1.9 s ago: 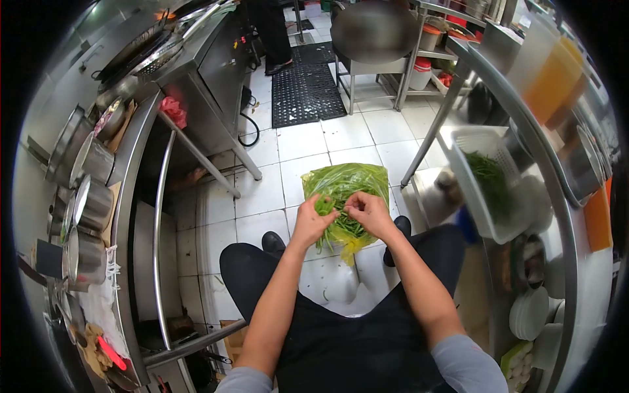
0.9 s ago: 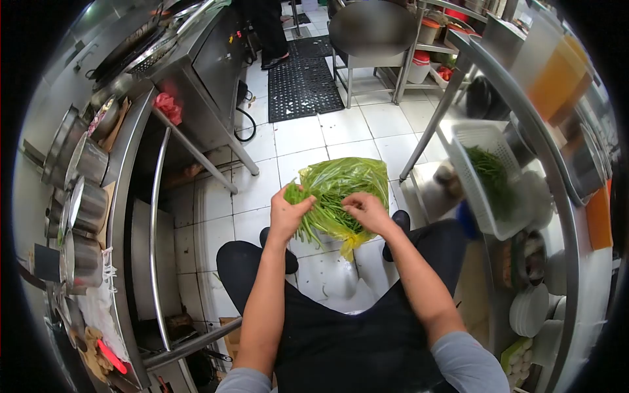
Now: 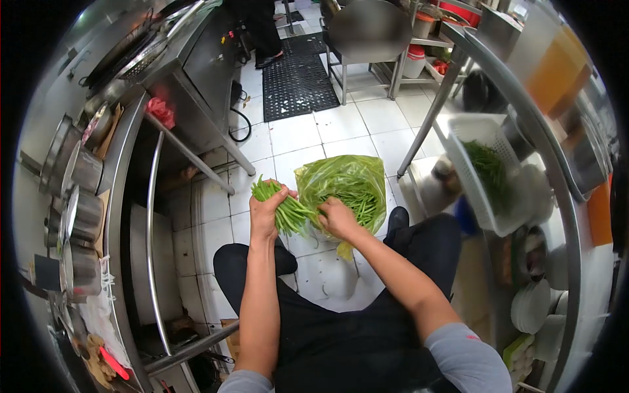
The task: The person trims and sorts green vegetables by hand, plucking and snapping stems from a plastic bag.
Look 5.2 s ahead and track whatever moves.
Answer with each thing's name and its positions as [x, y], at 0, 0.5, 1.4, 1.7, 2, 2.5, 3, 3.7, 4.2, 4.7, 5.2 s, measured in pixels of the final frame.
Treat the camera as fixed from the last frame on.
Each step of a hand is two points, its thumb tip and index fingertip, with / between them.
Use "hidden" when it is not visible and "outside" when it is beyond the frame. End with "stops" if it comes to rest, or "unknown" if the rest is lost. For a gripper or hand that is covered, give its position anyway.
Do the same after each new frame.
thick bunch of green beans: [281, 204] [302, 209] [309, 219] [309, 220] [300, 217] [300, 211] [296, 211] [315, 214] [301, 213] [300, 212] [290, 207]
left hand: [285, 190]/[281, 186] [313, 198]/[303, 189] [322, 213]/[319, 203] [322, 215]/[318, 206] [314, 204]/[306, 198] [311, 199]/[302, 190] [306, 202]/[301, 197] [326, 210]/[321, 202] [311, 198]/[308, 193] [307, 196]/[306, 192] [290, 188]/[292, 189]
right hand: [320, 215]/[321, 209] [343, 200]/[349, 191] [341, 199]/[340, 193] [342, 202]/[343, 199] [343, 206]/[339, 198] [335, 206]/[335, 208] [320, 207]/[327, 206] [340, 202]/[341, 198] [337, 206]/[333, 201] [328, 213]/[325, 213] [362, 207]/[362, 200]

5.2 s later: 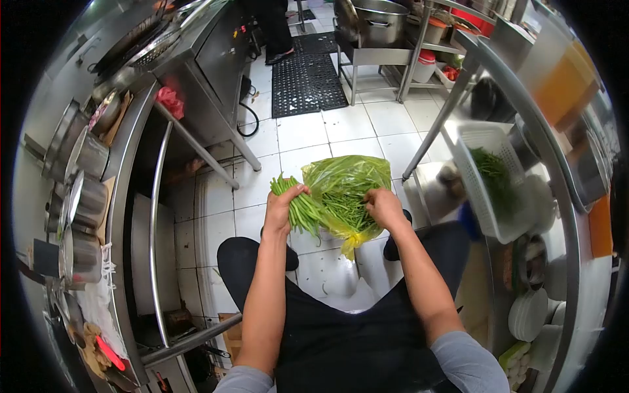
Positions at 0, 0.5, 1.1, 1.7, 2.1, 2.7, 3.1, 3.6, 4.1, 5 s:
thick bunch of green beans: [297, 203] [304, 208] [330, 212] [333, 212] [333, 210] [315, 202] [307, 201] [330, 210] [340, 210] [315, 208]
left hand: [299, 184]/[300, 186] [312, 192]/[311, 192] [341, 208]/[337, 200] [347, 211]/[342, 202] [346, 207]/[339, 199] [321, 190]/[317, 186] [311, 186]/[305, 183] [342, 207]/[335, 199] [348, 214]/[341, 201] [321, 191]/[319, 190]
right hand: [367, 208]/[367, 201] [371, 206]/[366, 203] [350, 210]/[349, 203] [355, 199]/[352, 194] [357, 197]/[359, 191] [347, 205]/[343, 202] [362, 191]/[361, 191] [359, 210]/[364, 211] [353, 208]/[357, 207] [342, 214]/[341, 214]

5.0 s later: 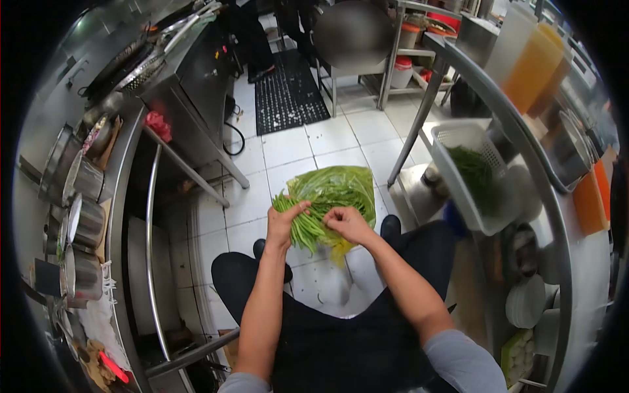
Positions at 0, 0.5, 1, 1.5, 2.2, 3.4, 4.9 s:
thick bunch of green beans: [300, 219] [290, 215] [339, 216] [330, 220] [299, 219] [472, 185] hidden
left hand: [304, 203]/[302, 201] [293, 199]/[289, 196] [336, 219]/[333, 203] [337, 219]/[328, 198] [301, 202]/[296, 193] [486, 169]/[487, 157] [331, 218]/[338, 207]
right hand: [327, 223]/[327, 224] [345, 224]/[348, 221] [351, 214]/[356, 215] [350, 207]/[348, 199] [329, 223]/[327, 224] [340, 217]/[331, 198] [348, 220]/[350, 216]

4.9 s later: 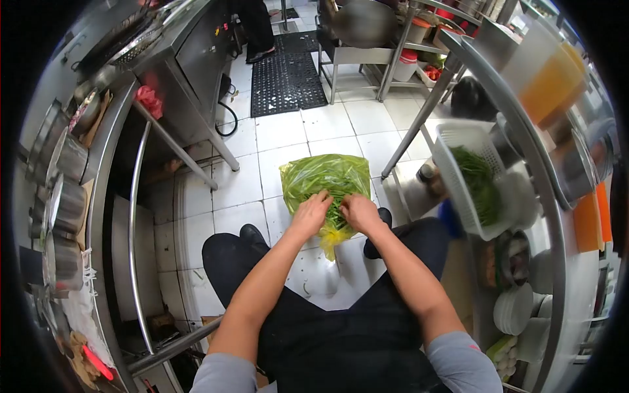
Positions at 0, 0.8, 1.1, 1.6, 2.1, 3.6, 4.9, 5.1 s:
small bunch of green beans: hidden hidden [300, 187] [300, 190] [281, 185] [305, 196] [301, 201] [300, 201]
left hand: [324, 208]/[332, 197] [326, 202]/[328, 198] [306, 180]/[309, 177] [301, 178]/[306, 177] [283, 171]/[288, 171] [307, 183]/[307, 181] [306, 182]/[314, 189] [303, 179]/[311, 188]
right hand: [342, 211]/[345, 207] [337, 200]/[341, 203] [340, 198]/[336, 188] [330, 200]/[328, 203] [306, 204]/[309, 204] [328, 192]/[330, 195] [327, 203]/[323, 203] [324, 204]/[321, 208]

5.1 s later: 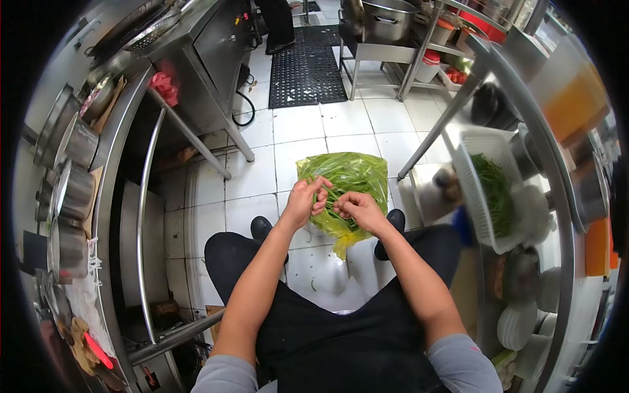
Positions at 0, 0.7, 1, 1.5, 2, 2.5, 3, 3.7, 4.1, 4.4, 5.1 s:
small bunch of green beans: [316, 198] [320, 203] [321, 200] [322, 196] [323, 192] [314, 185] [335, 197] [335, 200] [330, 209] stops
left hand: [320, 177]/[328, 186] [326, 193]/[325, 192] [320, 188]/[320, 168] [317, 190]/[319, 170] [322, 198]/[321, 188] [315, 179]/[319, 178] [343, 204]/[347, 199] [335, 208]/[332, 204] [330, 214]/[326, 210] [330, 213]/[328, 209] [339, 211]/[330, 213]
right hand: [340, 204]/[336, 207] [349, 195]/[356, 191] [350, 194]/[350, 165] [345, 200]/[339, 180] [360, 206]/[343, 189] [342, 202]/[334, 194] [350, 193]/[343, 191] [355, 196]/[350, 193] [350, 207]/[352, 205] [353, 197]/[356, 196] [357, 191]/[357, 189]

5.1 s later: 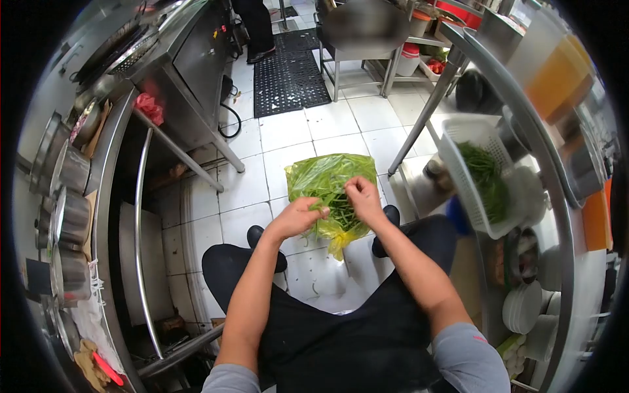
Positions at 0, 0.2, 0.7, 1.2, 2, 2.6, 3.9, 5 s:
small bunch of green beans: [314, 211] [303, 200] [308, 193] [305, 196] [310, 196] [322, 201] [310, 200] [305, 194]
left hand: [329, 213]/[320, 216] [308, 185]/[312, 194] [312, 183]/[316, 188] [312, 185]/[315, 188] [316, 192]/[314, 191] [318, 205]/[317, 200] [316, 200]/[318, 199] [316, 189]/[316, 190]
right hand: [345, 191]/[345, 190] [339, 203]/[335, 196] [338, 198]/[337, 205] [331, 206]/[329, 210] [320, 214]/[317, 221] [342, 210]/[343, 212] [328, 216]/[326, 223] [339, 193]/[340, 186]

